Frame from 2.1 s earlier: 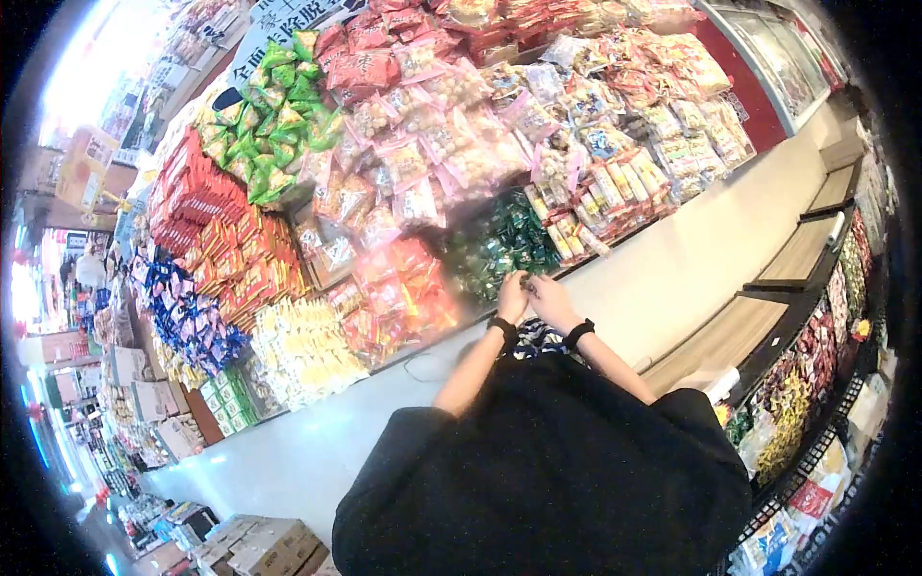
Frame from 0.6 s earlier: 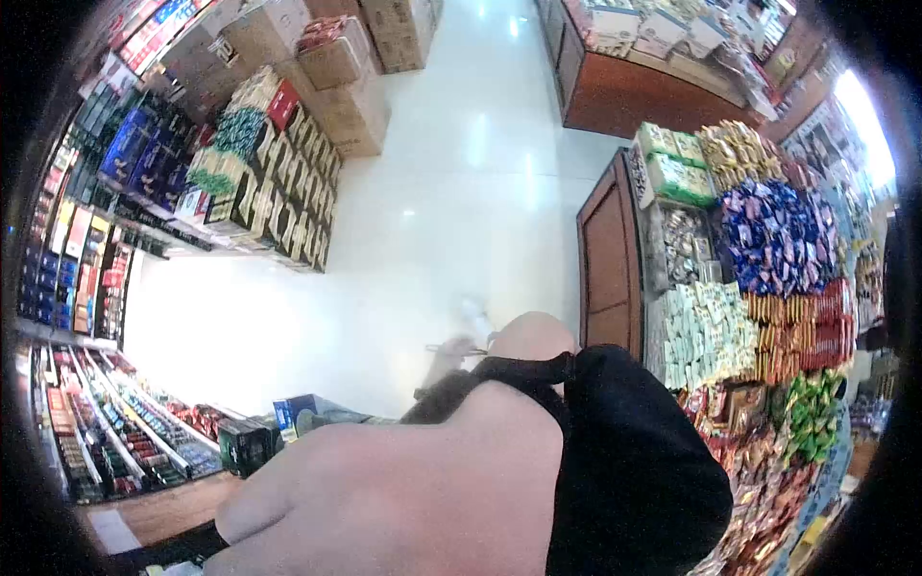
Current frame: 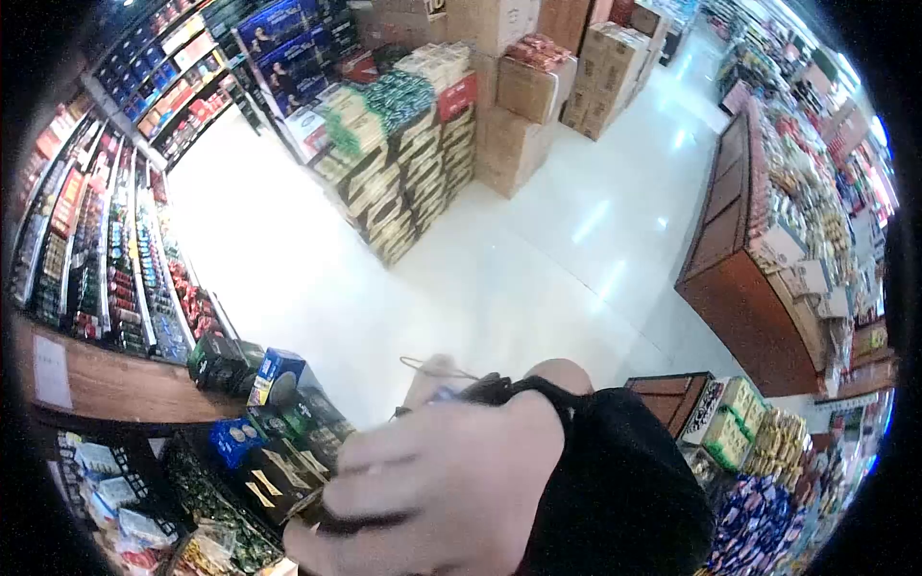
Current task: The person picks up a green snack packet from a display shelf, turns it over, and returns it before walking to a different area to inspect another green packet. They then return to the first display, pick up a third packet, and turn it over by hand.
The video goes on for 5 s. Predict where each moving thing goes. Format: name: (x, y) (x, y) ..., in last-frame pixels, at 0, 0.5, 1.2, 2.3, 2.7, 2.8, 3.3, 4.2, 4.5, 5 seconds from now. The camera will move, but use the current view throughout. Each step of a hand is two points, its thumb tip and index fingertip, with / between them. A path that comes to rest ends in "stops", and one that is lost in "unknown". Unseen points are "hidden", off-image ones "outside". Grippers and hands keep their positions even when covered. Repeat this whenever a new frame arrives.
small green snack packet: hidden hidden hidden (401, 73) (405, 71) (406, 81) (423, 109) (473, 382) (447, 491) (447, 569)
left hand: (446, 378)/(451, 372) (380, 284)/(383, 281) (403, 144)/(408, 144) (397, 75)/(397, 77) (402, 76)/(399, 77) (404, 93)/(402, 92) (423, 120)/(430, 113) (467, 375)/(482, 375) (449, 483)/(458, 475) (451, 565)/(449, 557)
right hand: (387, 563)/(357, 546) (408, 161)/(393, 156) outside (405, 72)/(401, 70) (404, 70)/(405, 68) (408, 72)/(408, 68) (417, 109)/(424, 95) (465, 390)/(477, 390) (438, 498)/(454, 504) outside

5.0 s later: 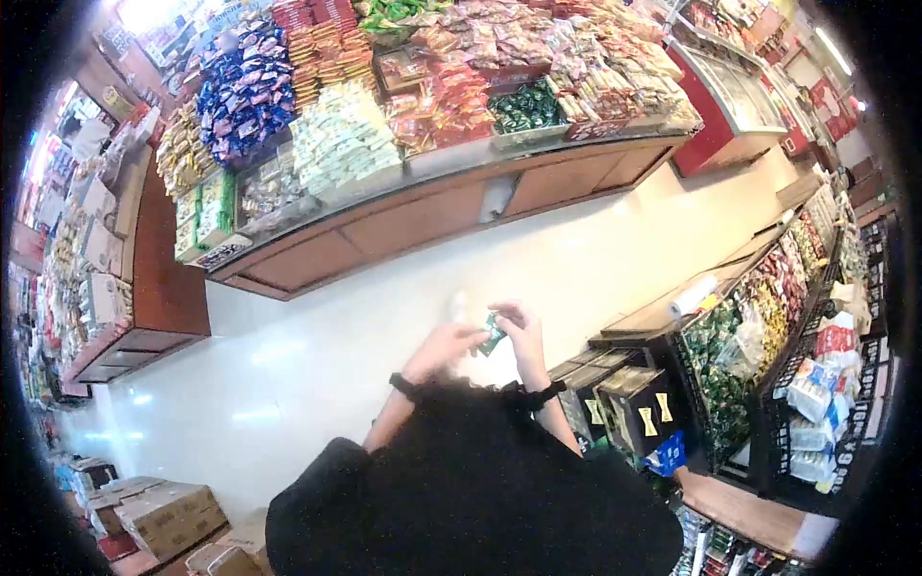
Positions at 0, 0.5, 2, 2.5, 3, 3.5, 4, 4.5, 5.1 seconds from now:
small green snack packet: (491, 334) (531, 185) (523, 102) hidden hidden hidden hidden hidden hidden
left hand: (484, 339)/(484, 343) (522, 185)/(518, 196) (531, 97)/(522, 94) (493, 143)/(487, 142) (459, 303)/(447, 304) (453, 436)/(441, 434) (423, 562)/(419, 554) outside outside
right hand: (500, 319)/(496, 306) (539, 188)/(540, 181) (522, 108)/(519, 111) outside outside unknown

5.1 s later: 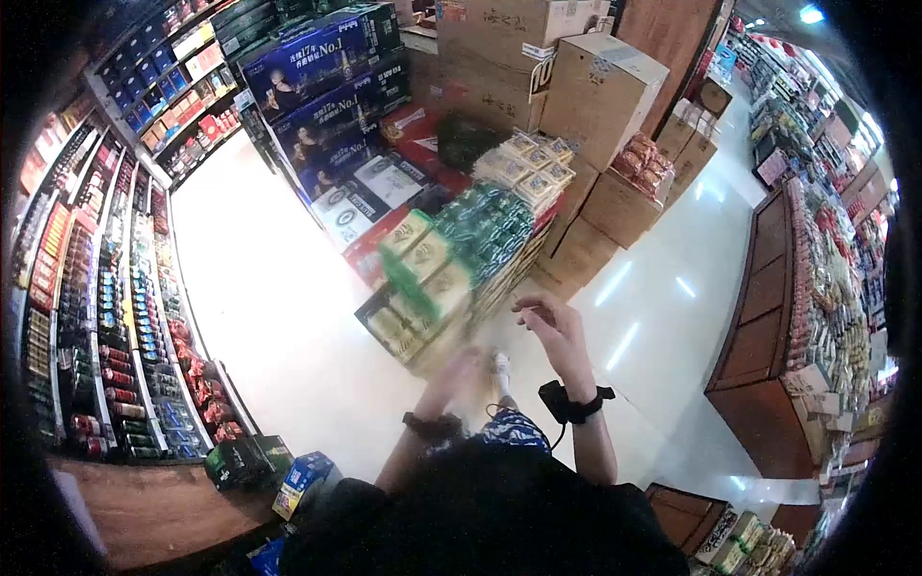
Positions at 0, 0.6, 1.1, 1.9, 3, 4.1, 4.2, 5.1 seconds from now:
small green snack packet: hidden (488, 238) (481, 241) (515, 343) outside outside outside outside
left hand: (472, 359)/(477, 349) (485, 244)/(484, 241) (480, 250)/(482, 247) (499, 347)/(501, 335) outside outside outside outside
right hand: (528, 313)/(521, 305) (491, 244)/(486, 232) (486, 243)/(481, 236) (515, 355)/(521, 341) outside outside outside outside

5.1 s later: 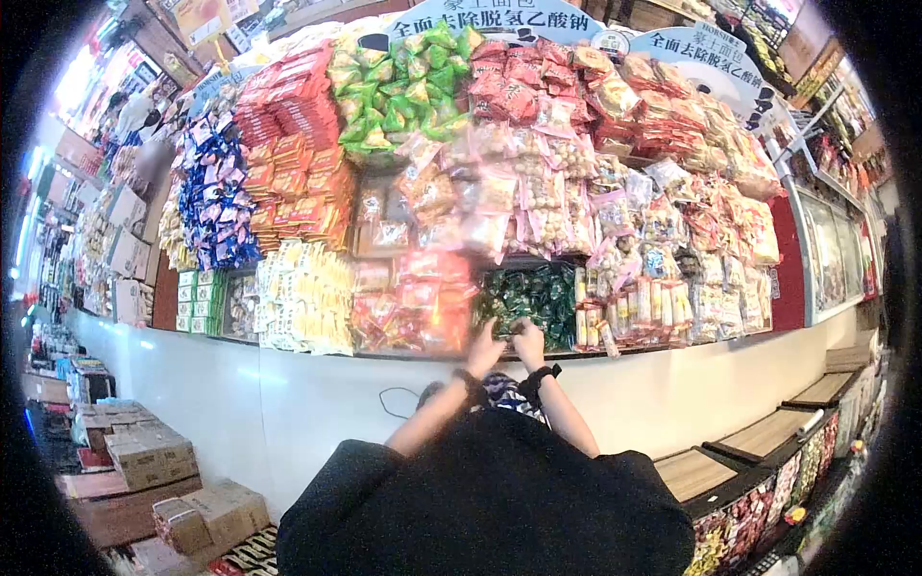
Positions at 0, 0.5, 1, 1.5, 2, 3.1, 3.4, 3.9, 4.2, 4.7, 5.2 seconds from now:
left hand: (505, 339)/(494, 316) (503, 359)/(498, 337) (396, 412)/(397, 402) (295, 514)/(298, 508) (265, 552)/(268, 548) outside outside outside stops
right hand: (511, 335)/(513, 328) (504, 345)/(506, 343) (426, 408)/(436, 401) (310, 497)/(315, 486) (252, 542)/(258, 539) outside outside outside stops

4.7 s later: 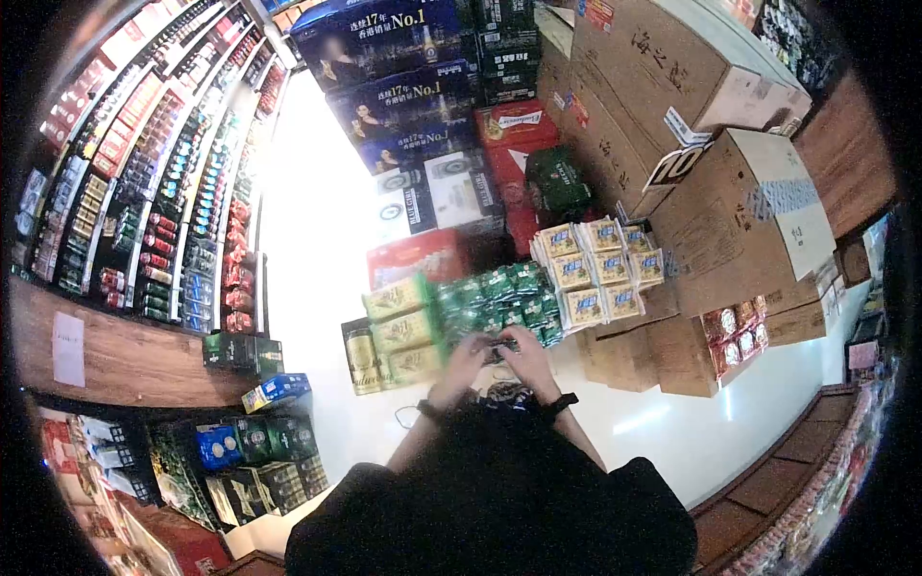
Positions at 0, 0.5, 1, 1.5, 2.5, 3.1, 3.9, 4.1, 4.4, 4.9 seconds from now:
small green snack packet: (494, 341) (486, 369) (448, 472) (424, 563) outside outside outside outside outside hidden
left hand: (489, 349)/(492, 337) (479, 372)/(476, 354) (433, 477)/(452, 460) (411, 559)/(433, 559) outside outside stops
right hand: (501, 348)/(504, 338) (495, 379)/(501, 368) (440, 483)/(450, 480) (409, 564)/(421, 568) outside outside outside outside stops

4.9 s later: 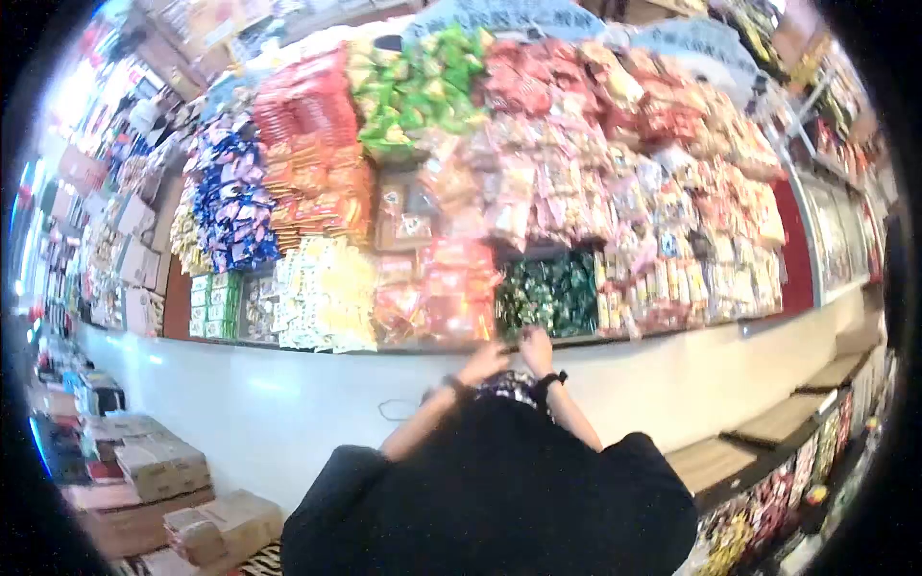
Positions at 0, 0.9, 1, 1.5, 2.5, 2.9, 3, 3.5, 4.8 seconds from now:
left hand: (509, 359)/(513, 352) (331, 495)/(331, 485) (326, 505)/(326, 497) (291, 568)/(296, 562) outside outside outside outside outside
right hand: (520, 335)/(522, 332) (334, 484)/(337, 477) (331, 495)/(332, 488) (297, 551)/(298, 549) outside outside outside outside outside

